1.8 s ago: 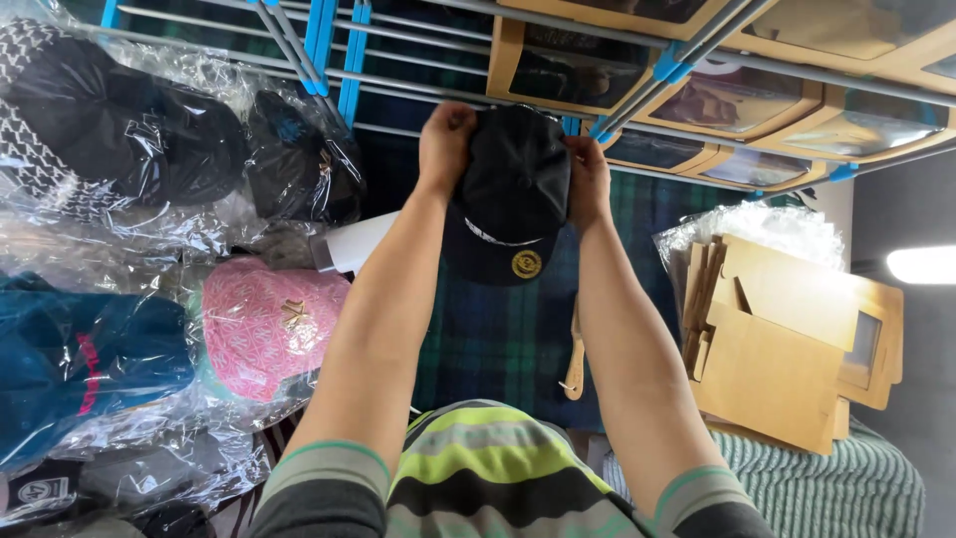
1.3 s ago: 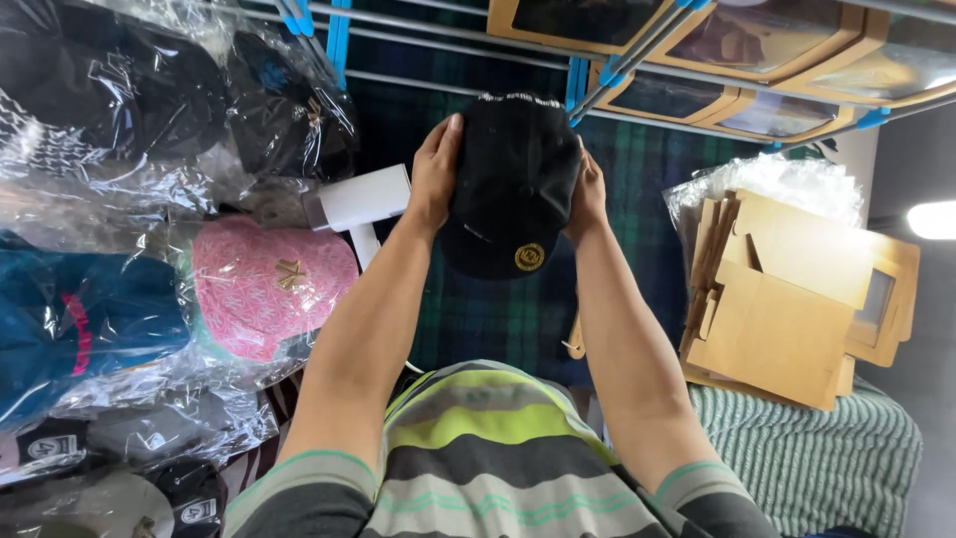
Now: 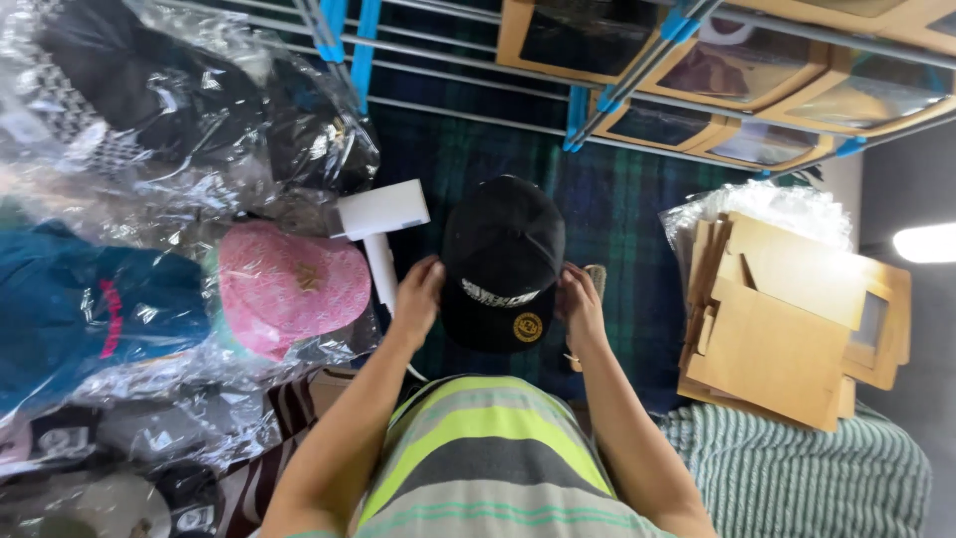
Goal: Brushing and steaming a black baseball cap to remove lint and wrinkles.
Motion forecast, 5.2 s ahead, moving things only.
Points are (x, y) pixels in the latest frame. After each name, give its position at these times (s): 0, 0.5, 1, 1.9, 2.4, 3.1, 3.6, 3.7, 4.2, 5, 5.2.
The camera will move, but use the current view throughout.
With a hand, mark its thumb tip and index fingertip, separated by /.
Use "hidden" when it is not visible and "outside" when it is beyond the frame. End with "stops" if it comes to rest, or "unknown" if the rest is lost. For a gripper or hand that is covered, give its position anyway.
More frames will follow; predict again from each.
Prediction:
wooden brush: (592, 299) (592, 299) (592, 299) (592, 299) (592, 299) (535, 266) (581, 234) (588, 238) (577, 271) (583, 272) (549, 203)
left hand: (438, 267)/(441, 262) (445, 293)/(445, 289) (498, 233)/(485, 187) (470, 194)/(474, 193) (427, 255)/(414, 241) (514, 283)/(463, 232) stops
right hand: (566, 273)/(562, 264) (529, 302)/(531, 295) (533, 226)/(541, 192) (546, 197)/(532, 191) (586, 293)/(613, 286) (562, 301)/(558, 268) (595, 271)/(592, 239) (610, 274)/(609, 241) (569, 307)/(587, 281) (568, 312)/(582, 287) (564, 235)/(563, 209)

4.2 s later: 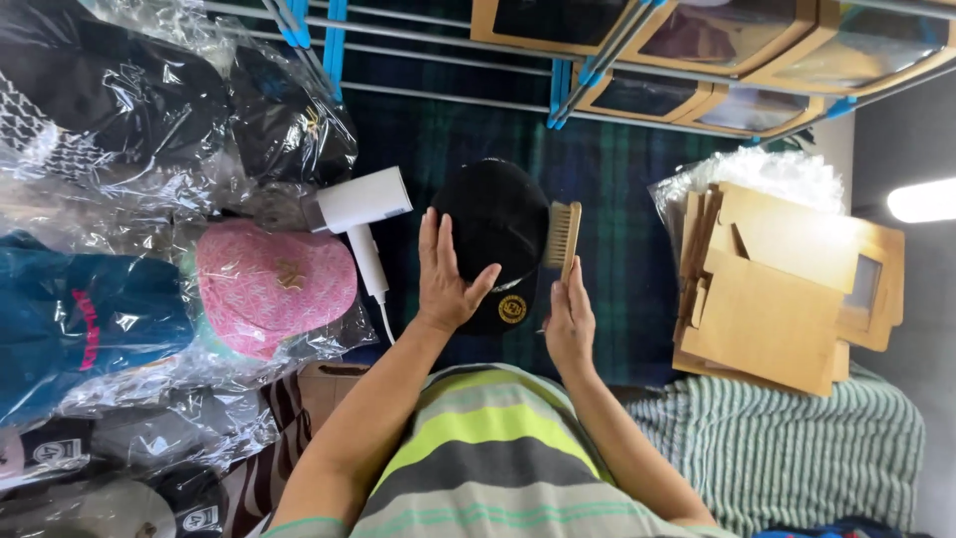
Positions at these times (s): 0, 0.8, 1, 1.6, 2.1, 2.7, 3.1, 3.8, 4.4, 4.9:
wooden brush: (565, 250) (573, 249) (537, 180) (563, 266) (554, 192) (546, 262) (418, 210) (526, 136) (411, 168) (397, 247)
left hand: (499, 266)/(446, 216) (499, 267)/(446, 216) (498, 267)/(444, 217) (500, 267)/(447, 216) (498, 266)/(447, 217) (496, 298)/(467, 255) (433, 243)/(426, 205) (505, 161)/(501, 160) (410, 194)/(400, 181) (412, 264)/(403, 250)
right hand: (559, 286)/(576, 259) (556, 292)/(569, 265) (549, 213)/(547, 187) (562, 297)/(563, 279) (569, 214)/(558, 203) (556, 302)/(574, 285) (489, 282)/(495, 261) (508, 262)/(507, 256) (538, 204)/(541, 187) (535, 195)/(539, 178)

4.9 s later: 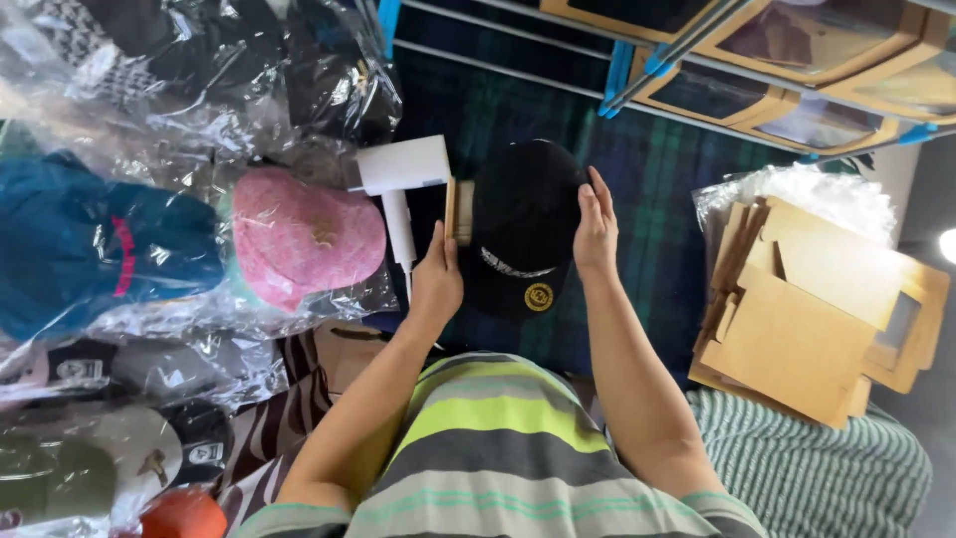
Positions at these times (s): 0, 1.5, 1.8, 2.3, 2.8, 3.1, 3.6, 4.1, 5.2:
wooden brush: (456, 221) (548, 187) (448, 208) (577, 205) (475, 297) (457, 299) (497, 316) (506, 314) (592, 291)
left hand: (449, 238)/(440, 222) (523, 203)/(528, 172) (444, 233)/(434, 228) (456, 279)/(434, 261) (466, 285)/(465, 273) (414, 266)/(450, 271) (463, 274)/(460, 272) stops
right hand: (585, 185)/(589, 168) (583, 223)/(597, 202) (541, 274)/(541, 269) (579, 252)/(595, 228) (492, 320)/(509, 313) (474, 317)/(479, 303) (518, 332)/(519, 318) (526, 330)/(530, 319) (606, 304)/(632, 297)

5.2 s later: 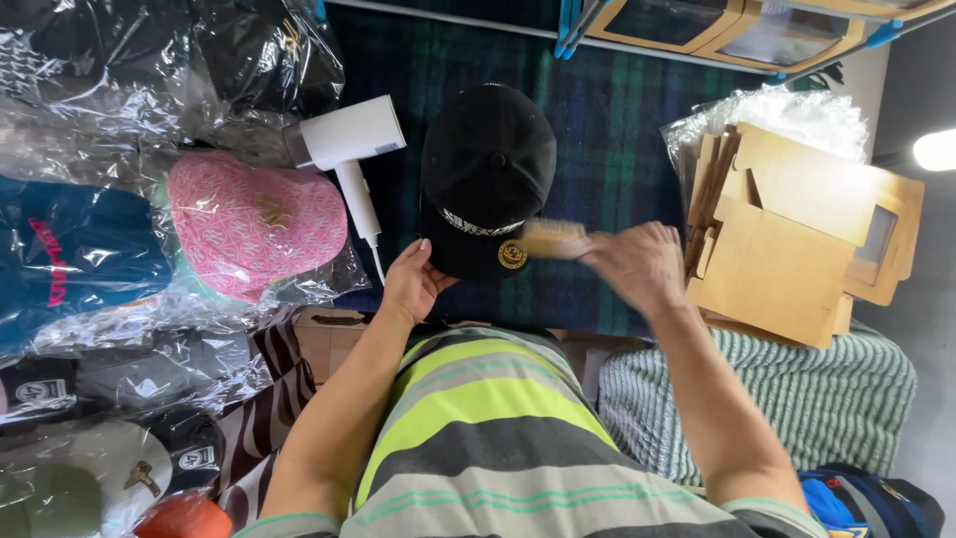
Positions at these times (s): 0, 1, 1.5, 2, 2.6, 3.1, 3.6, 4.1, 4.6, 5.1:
wooden brush: (565, 242) (556, 203) (614, 171) (469, 180) (491, 92) (426, 219) (420, 197) (491, 230) (605, 197) (593, 197)
white handheld steamer: (351, 145) (351, 145) (351, 145) (351, 145) (351, 145) (351, 145) (351, 145) (351, 145) (353, 143) (312, 109)
left hand: (426, 239)/(429, 242) (427, 241)/(433, 239) (429, 246)/(431, 251) (459, 209)/(440, 165) (483, 119)/(464, 91) (423, 233)/(415, 215) (412, 207)/(412, 196) (498, 259)/(469, 245) (383, 208)/(343, 185) (364, 167)/(324, 145)
right hand: (579, 253)/(606, 243) (564, 214)/(549, 237) (610, 215)/(598, 214) (527, 250)/(536, 224) (565, 163)/(566, 147) (545, 136)/(551, 109) (545, 135)/(551, 110) (485, 296)/(487, 264) (597, 232)/(616, 203) (575, 227)/(584, 212)

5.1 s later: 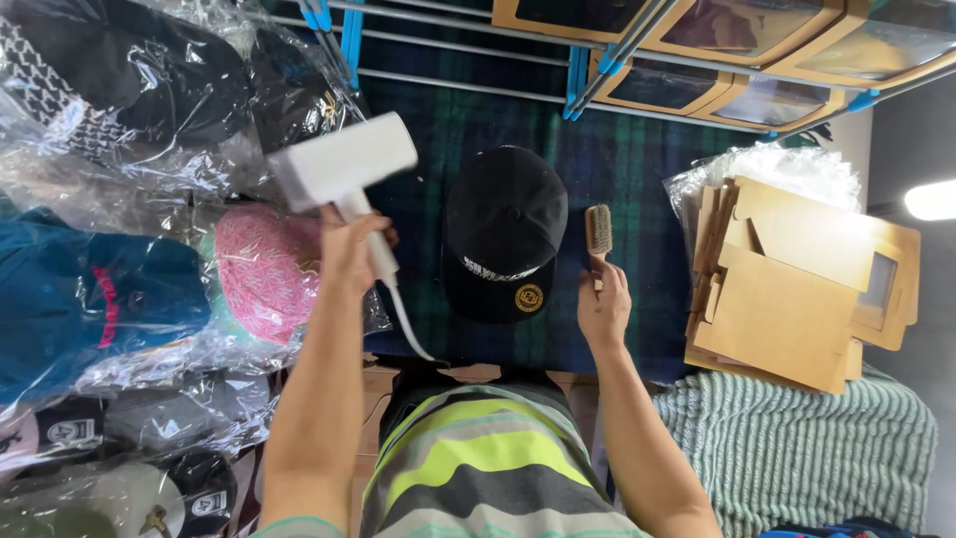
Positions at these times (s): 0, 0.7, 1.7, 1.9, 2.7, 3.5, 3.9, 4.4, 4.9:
black baseball cap with gold sticker: (503, 232) (495, 246) (493, 247) (491, 249) (496, 243) (496, 247) (495, 253) (494, 249) (495, 238)
white handheld steamer: (344, 169) (510, 123) (536, 141) (562, 137) (521, 105) (539, 119) (544, 144) (496, 140) (406, 146)
left hand: (388, 220)/(352, 200) (483, 172)/(460, 137) (489, 175)/(482, 139) (515, 169)/(508, 131) (478, 140)/(474, 116) (508, 141)/(490, 136) (498, 184)/(488, 158) (466, 177)/(448, 162) (398, 175)/(381, 175)
right hand: (583, 273)/(591, 259) (492, 222)/(563, 182) (490, 230)/(566, 188) (491, 231)/(568, 190) (495, 226)/(570, 187) (497, 226)/(570, 188) (496, 225)/(571, 191) (533, 199)/(538, 174) (531, 188)/(536, 160)

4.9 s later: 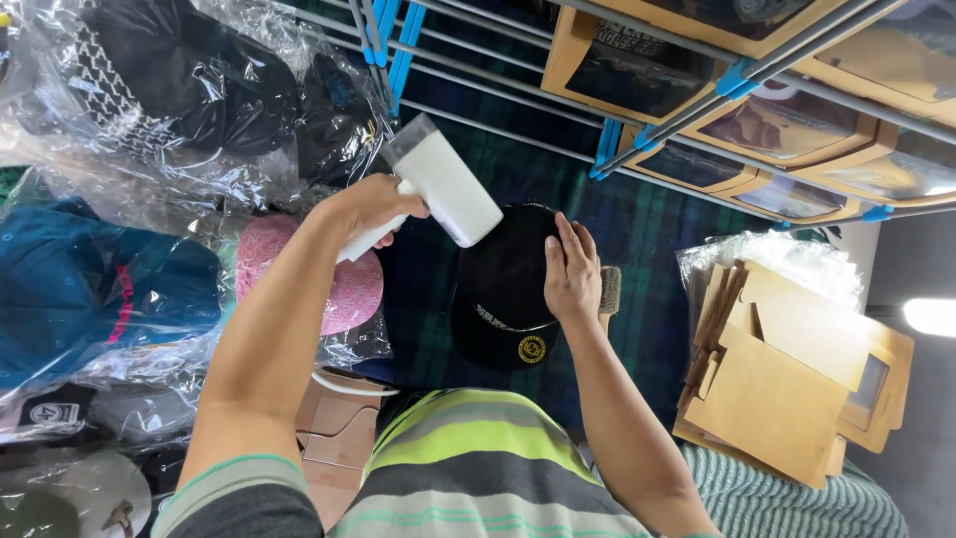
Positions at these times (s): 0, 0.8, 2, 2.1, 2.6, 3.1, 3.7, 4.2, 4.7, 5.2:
white handheld steamer: (438, 185) (539, 162) (428, 227) (469, 223) (522, 209) (406, 280) (411, 239) (415, 255) (504, 223) (530, 193)
left hand: (425, 211)/(407, 205) (529, 195)/(499, 171) (429, 271)/(400, 261) (458, 268)/(431, 254) (501, 247)/(474, 229) (419, 304)/(407, 306) (416, 262)/(406, 267) (424, 291)/(403, 296) (478, 262)/(449, 248) (496, 229)/(476, 217)
right hand: (551, 242)/(559, 215) (554, 240)/(566, 220) (558, 247)/(563, 223) (545, 239)/(555, 209) (548, 222)/(546, 207) (553, 223)/(551, 203) stops

